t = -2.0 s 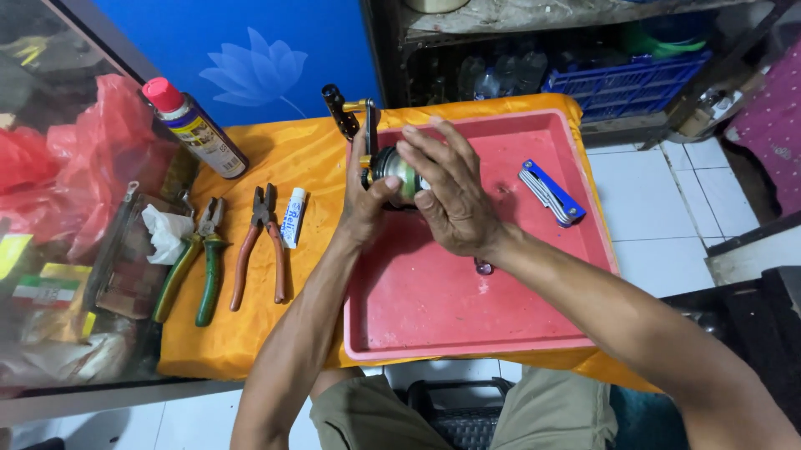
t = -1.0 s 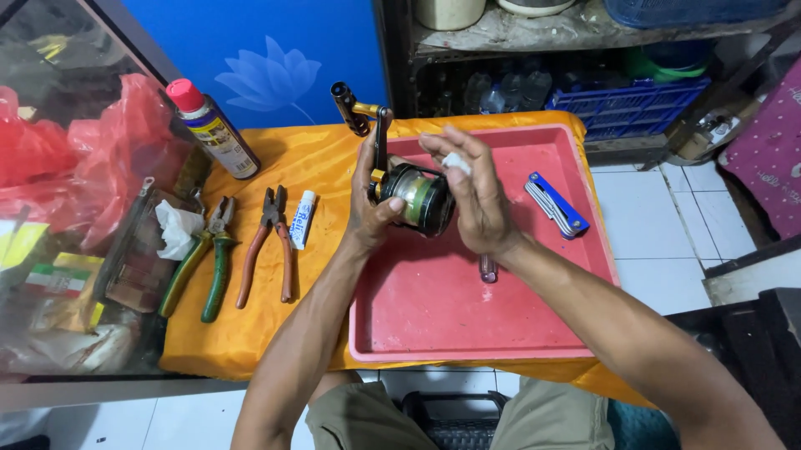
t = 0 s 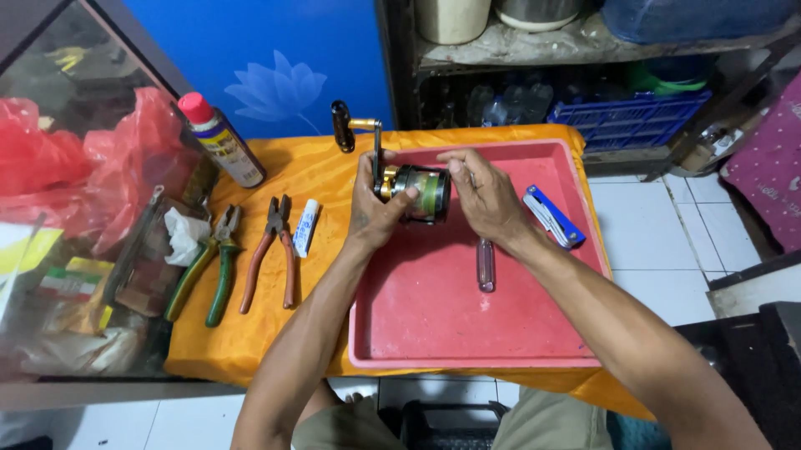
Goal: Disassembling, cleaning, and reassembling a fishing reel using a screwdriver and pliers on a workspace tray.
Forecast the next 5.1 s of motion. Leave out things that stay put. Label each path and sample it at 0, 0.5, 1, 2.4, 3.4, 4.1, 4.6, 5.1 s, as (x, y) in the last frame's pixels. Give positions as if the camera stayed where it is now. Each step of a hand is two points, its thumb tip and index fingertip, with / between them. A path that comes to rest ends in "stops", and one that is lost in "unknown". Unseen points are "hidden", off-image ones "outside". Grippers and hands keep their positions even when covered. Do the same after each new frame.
black and gold fishing reel: (416, 193) (411, 190) (395, 175) (393, 185) (418, 191) (429, 184) (431, 185) (435, 199)
small crumpled white tissue: (471, 175) (455, 169) (456, 177) (450, 184) (440, 165) hidden hidden (452, 160)
left hand: (416, 189)/(391, 151) (410, 184)/(388, 159) (372, 162)/(373, 159) (362, 162)/(400, 173) (409, 182)/(391, 152) (440, 209)/(391, 159) (443, 209)/(420, 148) (416, 171)/(434, 172)
right hand: (453, 163)/(436, 154) (454, 174)/(434, 154) (441, 183)/(433, 152) (439, 179)/(432, 149) (413, 218)/(433, 151) (455, 161)/(433, 163) (454, 156)/(435, 152) (459, 167)/(435, 141)

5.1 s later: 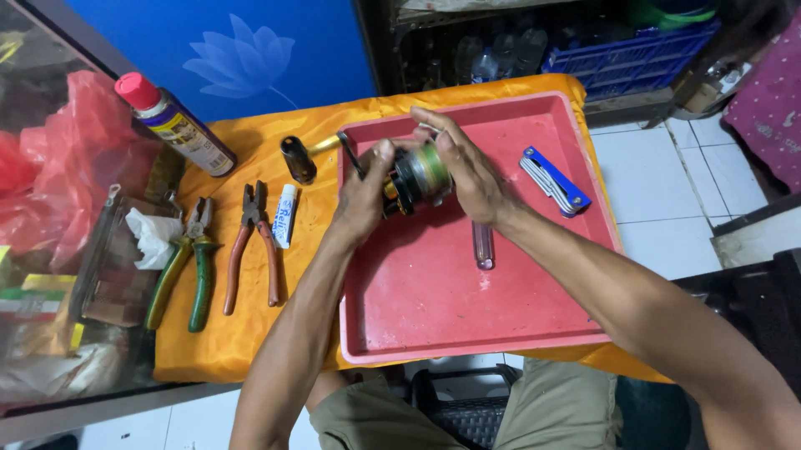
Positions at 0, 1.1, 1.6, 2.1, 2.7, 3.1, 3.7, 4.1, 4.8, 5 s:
black and gold fishing reel: (414, 177) (401, 175) (406, 172) (406, 172) (412, 141) (362, 148) (371, 184) (404, 171) (362, 158) (357, 153)
small crumpled white tissue: (429, 130) (436, 123) hidden hidden hidden (415, 176) (470, 177) (484, 155) (466, 139) (465, 148)
left hand: (389, 148)/(411, 146) (371, 149)/(375, 116) (363, 140)/(396, 147) (349, 130)/(391, 133) (405, 167)/(374, 118) (318, 135)/(362, 129) (339, 153)/(376, 163) (399, 177)/(400, 145) (338, 155)/(356, 128) (338, 163)/(348, 124)
right hand: (437, 138)/(408, 109) (441, 135)/(423, 102) (405, 159)/(410, 136) (414, 134)/(411, 152) (441, 142)/(452, 123) (377, 210)/(399, 156) (435, 184)/(463, 167) (449, 141)/(472, 144) (430, 136)/(448, 128) (438, 136)/(442, 140)

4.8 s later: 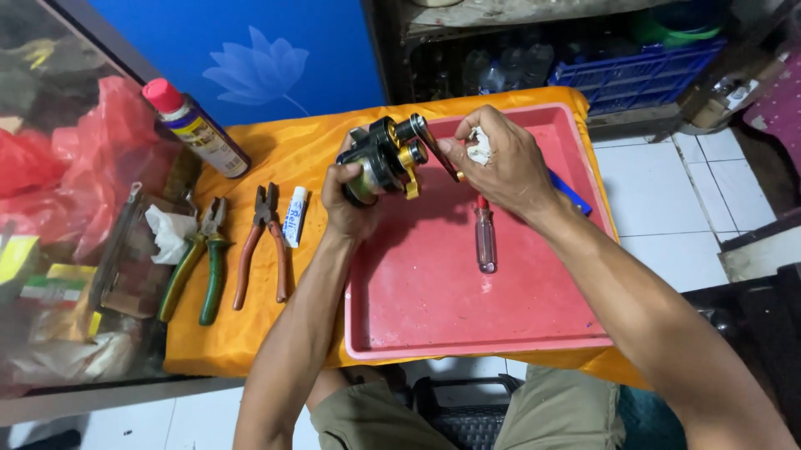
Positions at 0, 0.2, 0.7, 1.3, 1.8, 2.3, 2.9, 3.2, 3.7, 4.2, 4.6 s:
black and gold fishing reel: (378, 161) (374, 156) (353, 147) (358, 150) (377, 157) (397, 177) (401, 166) (405, 164) (397, 165) (391, 162) (377, 152)
small crumpled white tissue: (478, 146) (477, 155) (489, 199) (531, 167) hidden hidden (453, 170) (458, 165) (445, 177) (441, 157) (486, 186)
screwdriver with translucent red handle: (484, 230) (484, 230) (486, 230) (554, 222) (524, 172) stops
left hand: (356, 157)/(374, 132) (355, 165)/(366, 128) (326, 151)/(336, 136) (336, 150)/(339, 128) (361, 155)/(370, 130) (379, 167)/(399, 145) (395, 165)/(395, 139) (396, 159)/(394, 133) (384, 147)/(390, 146) (380, 144)/(390, 144) (355, 132)/(373, 136)
right hand: (444, 143)/(461, 135) (451, 142)/(455, 147) (467, 218)/(493, 204) (517, 177)/(534, 157) (416, 201)/(414, 128) (423, 214)/(414, 137) (418, 191)/(415, 125) (423, 180)/(421, 121) (419, 198)/(413, 153) (411, 202)/(411, 167) (453, 225)/(455, 204)

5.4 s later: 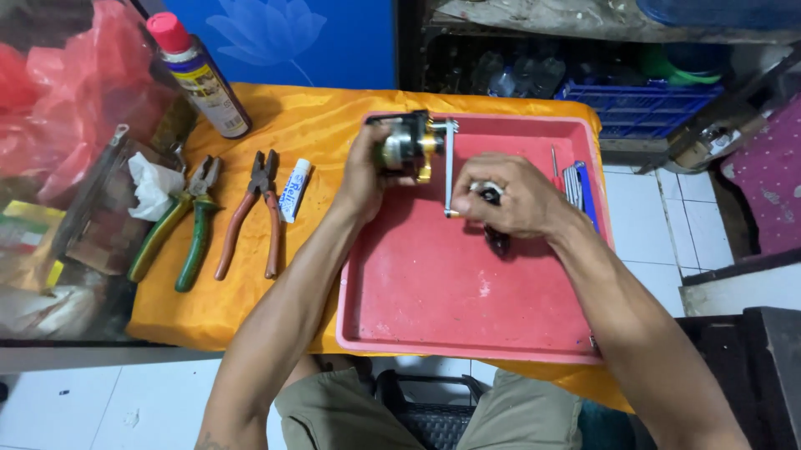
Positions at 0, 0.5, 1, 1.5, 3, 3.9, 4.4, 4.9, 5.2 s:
black and gold fishing reel: (407, 144) (427, 162) (434, 172) (429, 165) (394, 134) (409, 151) (421, 157) (421, 159) (414, 157)
small crumpled white tissue: (486, 188) (479, 144) (487, 176) (482, 173) hidden (504, 141) (474, 163) (460, 184) (464, 180)
left hand: (390, 122)/(402, 126) (424, 148)/(421, 132) (436, 154)/(440, 146) (430, 149)/(434, 139) (380, 121)/(393, 115) (400, 128)/(410, 130) (419, 138)/(413, 145) (413, 136)/(410, 146) (403, 127)/(403, 140)
right hand: (450, 208)/(460, 203) (447, 209)/(444, 126) (445, 196)/(447, 134) (443, 184)/(444, 131) (465, 184)/(470, 189) (479, 144)/(485, 135) (432, 198)/(451, 135) (420, 191)/(439, 176) (421, 201)/(436, 171)

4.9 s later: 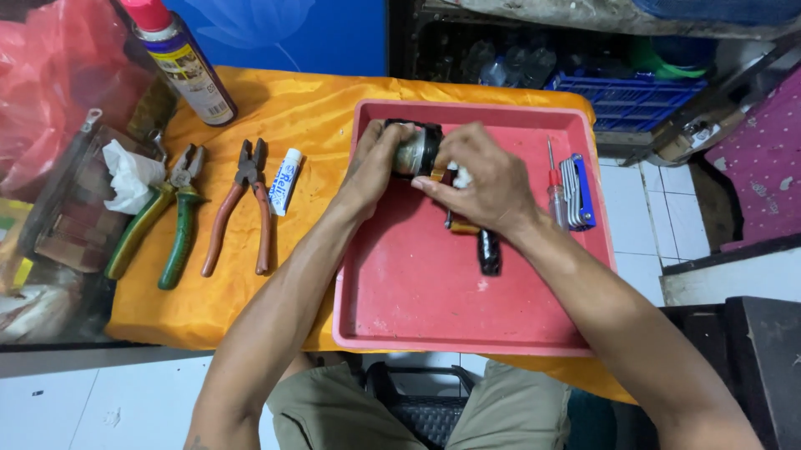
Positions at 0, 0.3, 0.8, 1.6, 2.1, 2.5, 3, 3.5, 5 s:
black and gold fishing reel: (419, 150) (413, 148) (412, 148) (416, 150) (419, 153) (418, 151) (424, 155) (422, 145) (406, 132)
small crumpled white tissue: (461, 176) (464, 173) (481, 162) (477, 189) (471, 179) (475, 175) (475, 181) (488, 171) (488, 159)
left hand: (411, 126)/(406, 136) (402, 115)/(399, 129) (397, 116)/(394, 118) (400, 127)/(407, 110) (407, 129)/(414, 112) (404, 128)/(409, 110) (416, 131)/(418, 117) (410, 122)/(412, 111) (387, 110)/(395, 106)
right hand: (419, 183)/(439, 168) (420, 194)/(436, 163) (448, 170)/(450, 143) (449, 151)/(437, 132) (455, 136)/(443, 145) (442, 154)/(440, 135) (455, 137)/(446, 144) (480, 120)/(453, 132) (444, 167)/(467, 111)

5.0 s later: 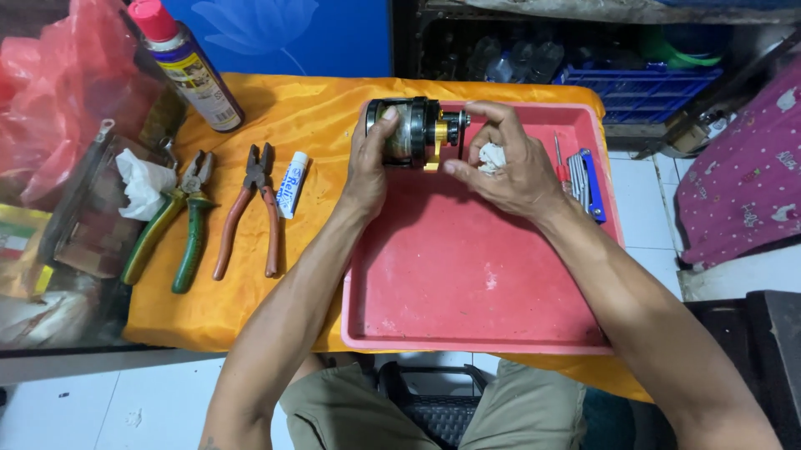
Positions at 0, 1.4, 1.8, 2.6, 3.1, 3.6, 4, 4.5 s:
right hand: (449, 166)/(470, 109) (458, 151)/(459, 121) (461, 153)/(461, 113) (464, 155)/(459, 129) stops

